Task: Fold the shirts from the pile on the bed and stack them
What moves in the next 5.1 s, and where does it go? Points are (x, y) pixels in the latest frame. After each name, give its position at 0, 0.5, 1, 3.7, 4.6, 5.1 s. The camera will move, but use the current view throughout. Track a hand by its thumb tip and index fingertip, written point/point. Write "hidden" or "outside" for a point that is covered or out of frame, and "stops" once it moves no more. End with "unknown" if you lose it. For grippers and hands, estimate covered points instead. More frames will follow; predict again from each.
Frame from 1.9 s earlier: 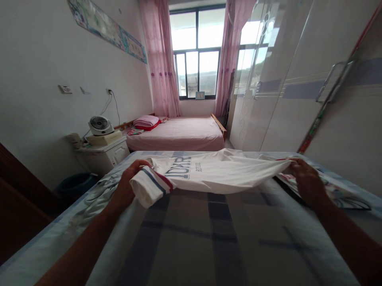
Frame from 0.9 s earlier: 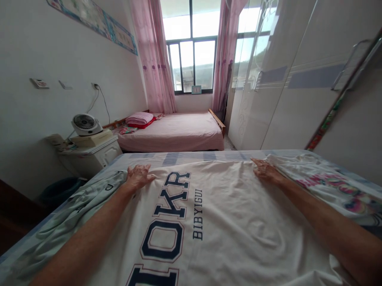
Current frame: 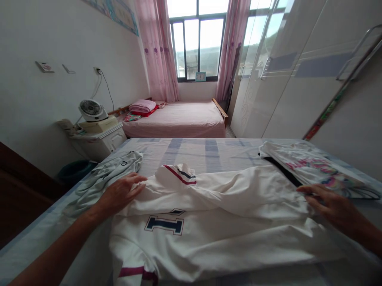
white T-shirt with navy lettering: (215, 218) (211, 216) (211, 188) (211, 168) (208, 162) (211, 169)
left hand: (147, 185)/(149, 182) (172, 172)/(171, 174) (165, 119)/(164, 118) (157, 125)/(156, 126) (146, 164)/(146, 163) (137, 189)/(141, 185)
right hand: (304, 197)/(296, 192) (250, 189)/(248, 193) (233, 134)/(231, 134) (269, 127)/(268, 123) (277, 164)/(274, 157) unknown

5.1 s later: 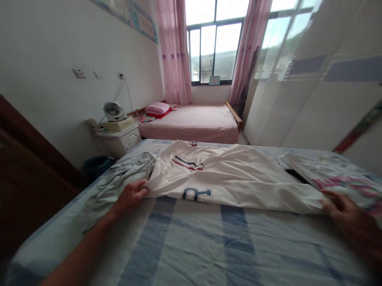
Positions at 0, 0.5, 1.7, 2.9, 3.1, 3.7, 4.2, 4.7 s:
white T-shirt with navy lettering: (224, 176) (220, 177) (233, 202) (219, 190) (218, 190) (218, 189) (219, 190) (220, 191)
pale grey garment: (119, 179) (124, 172) (115, 177) stops
left hand: (150, 190)/(153, 187) (112, 192)/(120, 178) (140, 197)/(142, 200) (174, 142)/(173, 138) (178, 152)/(180, 149) (174, 144)/(174, 141) (179, 146)/(180, 141) (175, 141)/(174, 142)

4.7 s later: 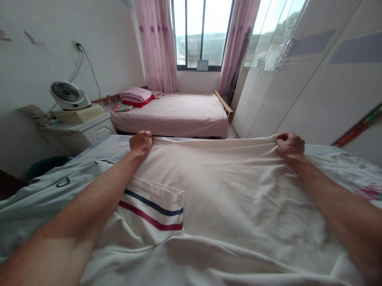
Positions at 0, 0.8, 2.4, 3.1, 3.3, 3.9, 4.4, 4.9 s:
white T-shirt with navy lettering: (215, 207) (219, 224) (232, 280) (223, 259) (219, 240) (211, 221) (208, 210) (209, 211)
left hand: (151, 138)/(150, 138) (129, 234)/(134, 224) outside/(111, 285) (173, 280)/(185, 241) (171, 274)/(183, 236) (149, 195)/(151, 181) (160, 159)/(162, 154) (171, 159)/(173, 152)
right hand: (279, 138)/(279, 138) (330, 268)/(320, 267) outside (258, 257)/(244, 215) (266, 224)/(258, 200) (254, 179)/(252, 167) (245, 155)/(245, 149) (247, 162)/(247, 152)

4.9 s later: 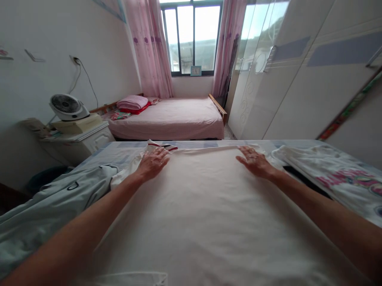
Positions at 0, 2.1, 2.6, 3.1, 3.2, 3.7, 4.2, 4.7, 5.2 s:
white T-shirt with navy lettering: (206, 207) (216, 218) (229, 250) (219, 204) (223, 203) (218, 203) (220, 201) (211, 210) (196, 208)
right hand: (237, 159)/(238, 151) outside outside (324, 202)/(316, 191) (320, 210)/(311, 189) (320, 207)/(307, 190) (317, 207)/(307, 191) (211, 191)/(209, 185) (141, 207)/(147, 202)

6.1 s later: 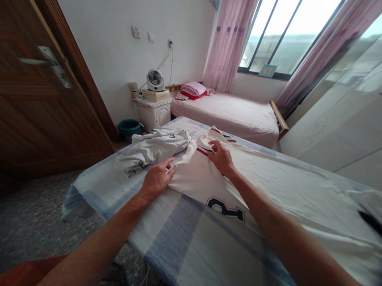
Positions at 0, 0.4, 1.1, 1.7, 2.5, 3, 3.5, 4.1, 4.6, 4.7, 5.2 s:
white T-shirt with navy lettering: (257, 187) (269, 192) (266, 196) (263, 192) (265, 194) (262, 191) (277, 193) (260, 191) (263, 192) (267, 191) (265, 187)
left hand: (174, 169)/(174, 158) (175, 168)/(180, 160) (232, 171)/(235, 171) (229, 180)/(228, 179) (231, 175)/(228, 175) (231, 176)/(225, 176) (247, 192)/(252, 189) (254, 218)/(261, 203) (205, 160)/(208, 161) (205, 156)/(211, 155) (217, 161)/(220, 163)
right hand: (209, 153)/(208, 145) (229, 161)/(227, 150) outside/(376, 239) (380, 253)/(379, 254) outside outside/(380, 235) (345, 230)/(340, 210) (337, 234)/(333, 220) (281, 206)/(269, 198) (258, 195)/(248, 193) (244, 189)/(236, 187)

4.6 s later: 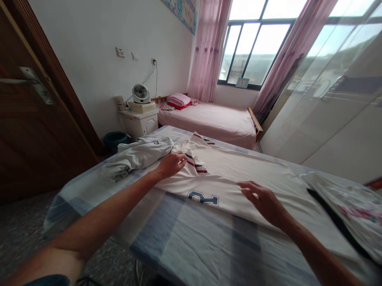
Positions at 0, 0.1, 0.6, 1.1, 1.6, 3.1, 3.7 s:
left hand: (185, 160)/(189, 161) (186, 157)/(191, 156) (198, 161)/(201, 163) (198, 163)/(207, 164) (196, 159)/(199, 158) (183, 153)/(186, 151) (187, 157)/(189, 152)
right hand: (244, 189)/(238, 185) (227, 182)/(221, 183) (219, 181)/(213, 180) (218, 180)/(213, 180) (217, 181)/(212, 181) (203, 163)/(206, 162) (207, 160)/(206, 160)

